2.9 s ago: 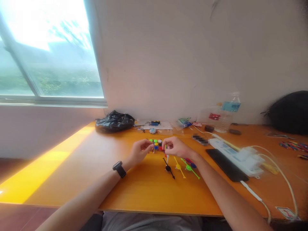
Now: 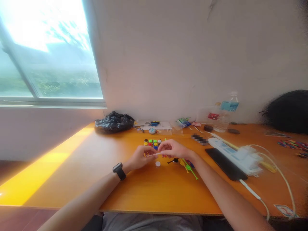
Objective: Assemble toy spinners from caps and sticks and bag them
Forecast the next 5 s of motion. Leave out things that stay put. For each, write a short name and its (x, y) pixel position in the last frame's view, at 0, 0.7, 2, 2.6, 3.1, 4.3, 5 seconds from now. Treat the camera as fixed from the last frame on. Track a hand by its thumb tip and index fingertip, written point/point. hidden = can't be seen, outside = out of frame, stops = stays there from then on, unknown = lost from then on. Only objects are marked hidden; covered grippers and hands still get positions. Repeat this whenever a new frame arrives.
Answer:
white spinner stick: (154, 155) (158, 161) hidden hidden hidden hidden hidden
left hand: (159, 155)/(158, 157) (161, 164)/(159, 164) stops
right hand: (160, 154)/(159, 154) (161, 162)/(162, 164) stops

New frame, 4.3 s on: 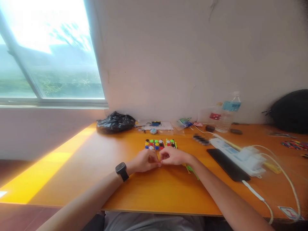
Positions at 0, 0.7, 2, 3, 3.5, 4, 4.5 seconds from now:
white spinner stick: hidden hidden (159, 164) (159, 164) (159, 164) (156, 171) (154, 170)
yellow spinner: hidden hidden (183, 163) (183, 163) (178, 164) (161, 178) (152, 180)
green spinner: (190, 169) (190, 169) (190, 169) (190, 169) (185, 169) (169, 182) (162, 178)
right hand: (161, 164)/(164, 163) (162, 164)/(164, 164) (158, 147)/(163, 153) (182, 140)/(178, 137) (184, 173)/(178, 160) (169, 188)/(160, 172) (164, 187)/(156, 169)

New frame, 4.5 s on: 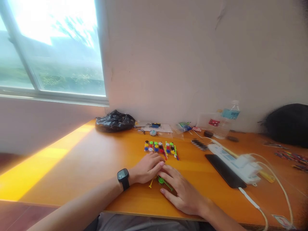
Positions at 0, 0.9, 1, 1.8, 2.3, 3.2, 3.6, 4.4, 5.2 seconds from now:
yellow spinner: (152, 183) (153, 175) stops
small clear plastic bag: (176, 136) (175, 136) (174, 135) (167, 122) (171, 126) (161, 129) (159, 129) (157, 131) (143, 142)
left hand: (163, 163)/(163, 168) (155, 151)/(153, 165) (159, 156)/(152, 165) (160, 132)/(153, 113) (164, 137)/(179, 123) (160, 137)/(169, 120) (160, 139)/(166, 120) (161, 140)/(167, 124) (140, 152)/(148, 134)
right hand: (164, 191)/(155, 172) (168, 139)/(167, 142) (166, 138)/(166, 142) (167, 119)/(165, 113) (176, 121)/(170, 113) (163, 144)/(152, 131) (162, 145)/(152, 129) (165, 143)/(156, 136) (153, 162)/(149, 166)

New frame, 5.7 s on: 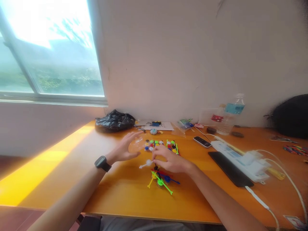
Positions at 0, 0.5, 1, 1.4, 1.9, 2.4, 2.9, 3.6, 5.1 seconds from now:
white spinner cap: (149, 163) (151, 149) hidden hidden hidden hidden hidden hidden hidden
white spinner stick: (148, 164) (152, 148) hidden hidden hidden hidden hidden hidden hidden
black spinner: (156, 168) (156, 168) (156, 168) (156, 168) (154, 166) (153, 153) (155, 142) hidden hidden
yellow spinner: (154, 176) (154, 176) (154, 176) (154, 176) (154, 176) (154, 176) (154, 176) (154, 176) (146, 170)
small clear plastic bag: (140, 142) (148, 147) (143, 144) (139, 141) (140, 142) (140, 142) (145, 145) (150, 148) (142, 147)
left hand: (140, 152)/(144, 132) (144, 157)/(148, 134) (144, 153)/(146, 132) (144, 148)/(144, 130) (144, 149)/(145, 132) (146, 149)/(145, 132) (144, 152)/(147, 133) (146, 156)/(151, 136) (145, 155)/(147, 138)
right hand: (153, 162)/(154, 164) (160, 142)/(158, 145) (163, 140)/(163, 144) (158, 159)/(151, 160) (155, 159)/(152, 162) (158, 150)/(152, 149) (165, 141)/(160, 139) (159, 143)/(157, 144) (151, 162)/(147, 166)

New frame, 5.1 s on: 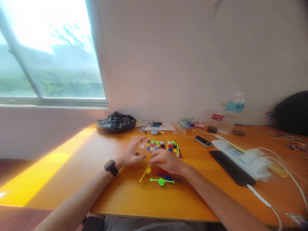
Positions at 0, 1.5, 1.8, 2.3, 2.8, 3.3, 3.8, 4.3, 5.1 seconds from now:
yellow spinner: (148, 170) (153, 146) hidden hidden hidden hidden hidden hidden hidden
red spinner: (162, 173) (162, 173) (162, 173) (162, 173) (162, 173) (162, 173) (162, 174) (161, 170) (159, 146)
small clear plastic bag: (143, 147) (150, 149) (149, 152) (149, 153) (150, 148) (148, 150) (148, 149) (150, 150) (152, 150)
left hand: (146, 155)/(148, 139) (148, 158)/(152, 140) (148, 160)/(154, 142) (150, 162)/(155, 143) (152, 164)/(150, 137) (143, 160)/(147, 136) (143, 160)/(147, 136) (143, 161)/(148, 137) (145, 162)/(151, 139)
right hand: (152, 162)/(148, 166) (161, 144)/(158, 144) (157, 146)/(156, 148) (155, 153)/(151, 155) (158, 150)/(158, 148) (164, 168)/(167, 165) (167, 175)/(168, 174) (167, 174)/(168, 173) (163, 145)/(165, 148)

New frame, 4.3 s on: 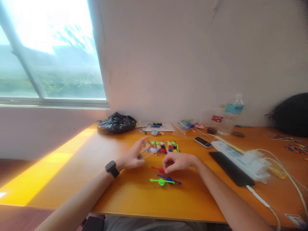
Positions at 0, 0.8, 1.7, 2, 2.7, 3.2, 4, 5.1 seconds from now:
green spinner: (162, 182) (162, 182) (162, 182) (162, 182) (162, 182) (162, 182) (153, 173) (161, 143)
red spinner: (161, 170) (159, 147) (156, 149) hidden hidden hidden hidden hidden
left hand: (143, 161)/(148, 138) (145, 162)/(151, 140) (146, 164)/(153, 141) (147, 166)/(155, 143) (145, 162)/(152, 142) (142, 158)/(149, 139) (142, 159)/(150, 140) (142, 157)/(150, 142)
right hand: (166, 175)/(167, 174) (163, 145)/(164, 148) (160, 146)/(158, 147) (158, 150)/(155, 150) (157, 150)/(163, 159) (161, 178)/(161, 174) (152, 160)/(153, 164) (159, 144)/(156, 138)

